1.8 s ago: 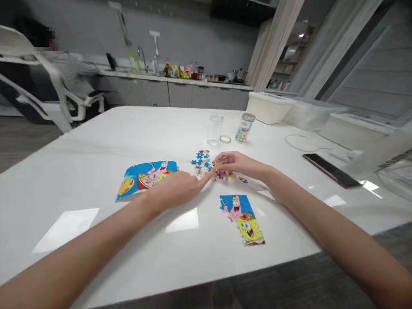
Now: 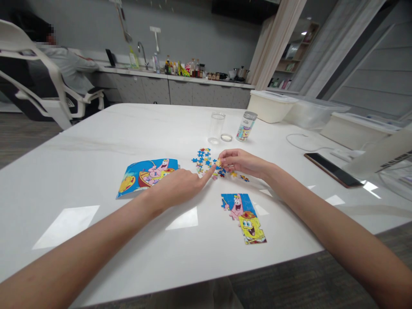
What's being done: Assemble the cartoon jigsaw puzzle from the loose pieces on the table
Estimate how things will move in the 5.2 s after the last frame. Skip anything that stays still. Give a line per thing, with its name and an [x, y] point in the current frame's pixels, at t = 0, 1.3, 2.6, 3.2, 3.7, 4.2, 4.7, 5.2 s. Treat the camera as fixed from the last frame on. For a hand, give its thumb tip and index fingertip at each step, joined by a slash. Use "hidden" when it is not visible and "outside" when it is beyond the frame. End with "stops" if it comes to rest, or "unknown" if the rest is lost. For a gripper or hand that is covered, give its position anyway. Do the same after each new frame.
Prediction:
left hand: [189, 181]/[214, 168] [192, 182]/[216, 167] [190, 182]/[205, 175] stops

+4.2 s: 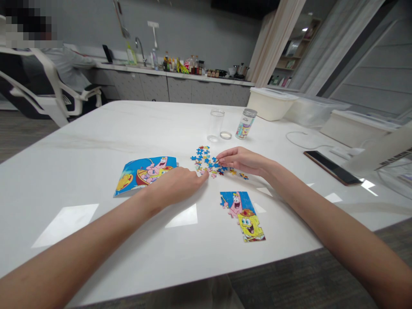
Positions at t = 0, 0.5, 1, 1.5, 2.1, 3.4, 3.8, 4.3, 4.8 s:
yellow-orange jigsaw piece: [218, 160] [219, 161] [219, 160] [218, 160] [215, 174] [220, 157] [224, 161] [213, 168] [220, 158]
left hand: [189, 180]/[204, 174] [188, 180]/[204, 174] [189, 180]/[204, 173] [189, 180]/[204, 174] [190, 180]/[205, 173] [189, 180]/[206, 173] [189, 180]/[205, 172] [188, 179]/[208, 168] [188, 180]/[215, 163]
right hand: [220, 163]/[218, 159] [221, 163]/[216, 155] [218, 162]/[216, 156] [219, 160]/[217, 156] [217, 178]/[212, 173] [221, 157]/[217, 155] [226, 167]/[225, 162] [214, 170]/[211, 170] [217, 154]/[216, 151]

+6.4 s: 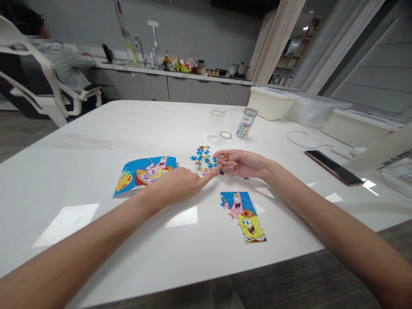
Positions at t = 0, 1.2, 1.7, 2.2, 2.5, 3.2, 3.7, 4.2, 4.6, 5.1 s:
yellow-orange jigsaw piece: [220, 160] [223, 158] [223, 161] [225, 158] [224, 159] [223, 164] [213, 159] [217, 170] [219, 170] [218, 162]
left hand: [188, 180]/[219, 169] [187, 180]/[217, 167] [188, 181]/[212, 171] [190, 180]/[203, 177] [190, 179]/[202, 177] [210, 178]/[208, 171] [212, 163]/[209, 169] [217, 170]/[214, 172] [222, 170]/[215, 168] [218, 163]/[211, 168]
right hand: [225, 163]/[216, 156] [221, 164]/[218, 155] [221, 161]/[218, 157] [223, 168]/[218, 156] [224, 169]/[219, 158] [228, 173]/[220, 156] [212, 166]/[212, 160] [216, 169]/[217, 170] [214, 172]/[217, 169] [212, 168]/[214, 162]

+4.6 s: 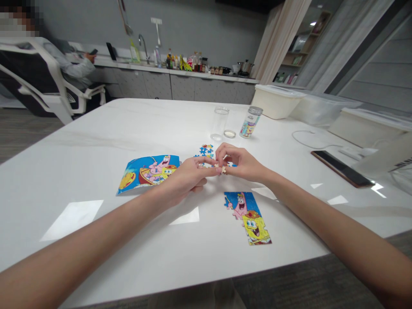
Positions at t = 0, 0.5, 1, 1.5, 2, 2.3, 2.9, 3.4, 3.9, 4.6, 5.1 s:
yellow-orange jigsaw piece: [223, 169] [222, 161] [218, 160] [219, 161] [220, 163] [218, 160] [215, 160] [215, 160] [218, 161] [221, 158] [230, 151]
pink jigsaw piece: [218, 167] [217, 163] [213, 162] [213, 162] [215, 162] [213, 163] [212, 163] [213, 164] [214, 164] [216, 168] [210, 166]
left hand: [226, 169]/[219, 168] [222, 162]/[215, 167] [220, 163]/[215, 164] [218, 161]/[204, 168] [218, 162]/[215, 167] [219, 165]/[213, 168] [219, 166]/[216, 169] [218, 166]/[215, 167] [217, 167]/[217, 170] [216, 170]/[216, 167] [207, 170]/[210, 168]
right hand: [217, 171]/[221, 168] [215, 167]/[218, 162] [215, 165]/[210, 159] [214, 165]/[217, 161] [217, 165]/[220, 162] [215, 169]/[218, 159] [215, 165]/[213, 161] [215, 164]/[214, 162] [215, 163]/[214, 162] [221, 158]/[218, 155] [230, 149]/[226, 147]

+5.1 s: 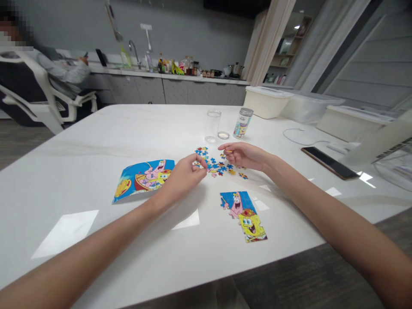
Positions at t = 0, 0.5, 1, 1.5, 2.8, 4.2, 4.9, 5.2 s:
yellow-orange jigsaw piece: [225, 153] [231, 152] [238, 151] [235, 154] [231, 168] [229, 156] [228, 158] [230, 159]
pink jigsaw piece: [205, 168] [198, 175] [198, 175] hidden hidden hidden hidden hidden
left hand: [203, 172]/[205, 170] [184, 174]/[184, 178] [191, 170]/[180, 174] [199, 175]/[192, 176] [198, 177]/[193, 178] stops
right hand: [225, 151]/[220, 149] [237, 146]/[236, 141] [237, 152]/[233, 145] [237, 156]/[231, 147] [234, 174]/[233, 169] [227, 153]/[230, 160] [226, 158]/[228, 162] [229, 159]/[229, 161]

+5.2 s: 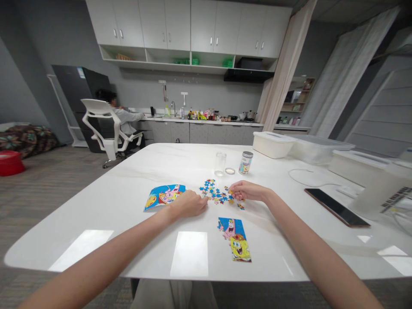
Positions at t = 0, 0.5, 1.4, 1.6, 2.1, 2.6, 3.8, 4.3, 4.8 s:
yellow-orange jigsaw piece: [230, 191] hidden hidden hidden hidden [234, 183] hidden [231, 186] [229, 187]
right hand: [229, 191]/[229, 192] [239, 200]/[235, 203] [227, 191]/[220, 185] [227, 191]/[220, 184] [226, 189]/[223, 182] [232, 185]/[228, 179] [237, 187]/[236, 186] [230, 188]/[228, 180] [230, 190]/[227, 181]

